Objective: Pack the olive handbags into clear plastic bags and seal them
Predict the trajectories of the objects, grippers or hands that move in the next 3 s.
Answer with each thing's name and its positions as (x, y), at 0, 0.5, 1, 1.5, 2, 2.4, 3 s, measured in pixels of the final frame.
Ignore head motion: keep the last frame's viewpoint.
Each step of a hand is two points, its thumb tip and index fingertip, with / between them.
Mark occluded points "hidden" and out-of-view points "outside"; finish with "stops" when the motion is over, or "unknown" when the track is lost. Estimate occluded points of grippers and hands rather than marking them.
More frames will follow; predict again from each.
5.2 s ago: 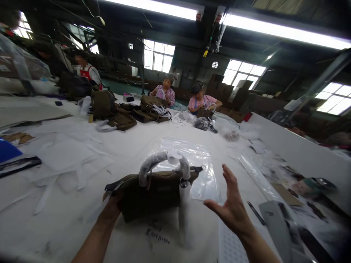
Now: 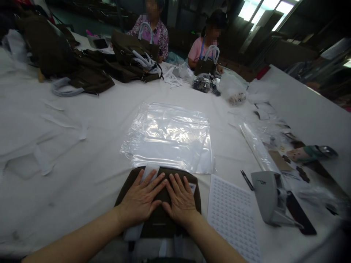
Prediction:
olive handbag with white-wrapped handles: (159, 205) (161, 190) stops
left hand: (161, 203)/(167, 182) (135, 152)/(137, 149) (151, 149)/(148, 153) (148, 144)/(146, 149) (151, 156)/(152, 147) (145, 152)/(145, 153) (143, 151)/(138, 154)
right hand: (163, 203)/(165, 182) (208, 166)/(209, 157) (204, 158)/(202, 157) (188, 159)/(186, 159) (190, 157)/(193, 159) (197, 167)/(193, 169) (195, 169)/(195, 166)

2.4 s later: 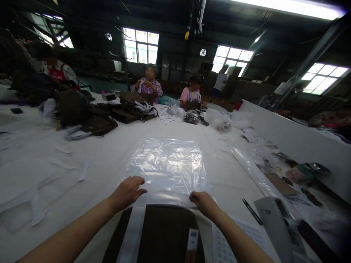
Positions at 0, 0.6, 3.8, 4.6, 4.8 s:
olive handbag with white-wrapped handles: (158, 235) (158, 235) outside outside outside
clear plastic bag: (167, 172) (164, 174) (179, 254) (165, 236) (164, 225)
left hand: (141, 187)/(142, 188) (139, 186)/(135, 190) unknown
right hand: (194, 200)/(191, 203) (193, 202)/(193, 199) outside outside/(325, 220) outside/(292, 217)

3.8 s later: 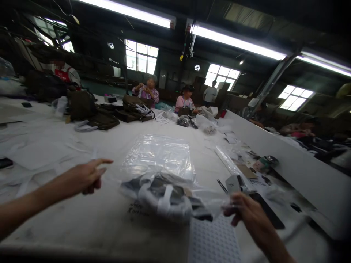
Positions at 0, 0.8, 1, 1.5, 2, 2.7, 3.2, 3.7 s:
olive handbag with white-wrapped handles: (165, 196) (157, 190) (155, 193) (158, 183) (154, 176) (151, 178) (145, 176) (145, 176)
clear plastic bag: (167, 194) (160, 175) (159, 179) (162, 174) (154, 186) (143, 205) (144, 189) (144, 189)
white sheet of small labels: (214, 237) (214, 237) (214, 237) (214, 237) (214, 237) (214, 237) (202, 237) (200, 243)
right hand: (231, 198)/(226, 206) (229, 149)/(228, 151) (231, 178)/(221, 157) (200, 148)/(198, 151) (187, 182)/(185, 192) (234, 215)/(229, 210) (230, 244)/(234, 231) (231, 245)/(231, 234)

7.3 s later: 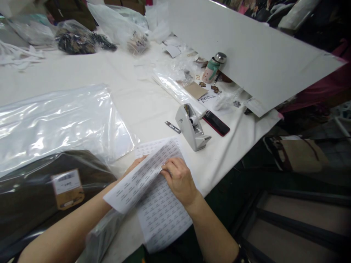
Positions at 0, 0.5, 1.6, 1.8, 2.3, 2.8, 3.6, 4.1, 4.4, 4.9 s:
olive handbag with white-wrapped handles: (44, 197) (44, 197) (94, 191) (92, 192) (96, 189) (98, 184) (105, 180) (92, 190) (97, 173) (52, 171)
clear plastic bag: (55, 208) (55, 208) (91, 222) (88, 219) (90, 213) (92, 205) (101, 198) (81, 214) (90, 188) (25, 208)
white sheet of small labels: (151, 186) (156, 192) hidden hidden hidden hidden hidden hidden hidden (140, 236)

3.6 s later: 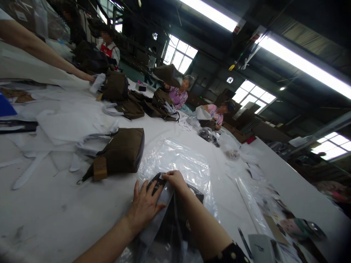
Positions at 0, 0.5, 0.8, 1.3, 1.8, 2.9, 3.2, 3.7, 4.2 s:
olive handbag with white-wrapped handles: (171, 212) (169, 211) (171, 201) (205, 202) (184, 227) (203, 177) (183, 188) (174, 198) (171, 208)
clear plastic bag: (169, 225) (165, 224) (166, 208) (200, 214) (192, 222) (216, 169) (183, 197) (165, 226) (168, 240)
left hand: (164, 202)/(163, 187) (132, 219)/(129, 198) unknown
right hand: (163, 177)/(165, 180) (153, 182)/(159, 167) (117, 257)/(103, 244) (264, 177)/(247, 175) (260, 249)/(244, 241) (306, 191)/(305, 194) (240, 250)/(234, 251) outside outside

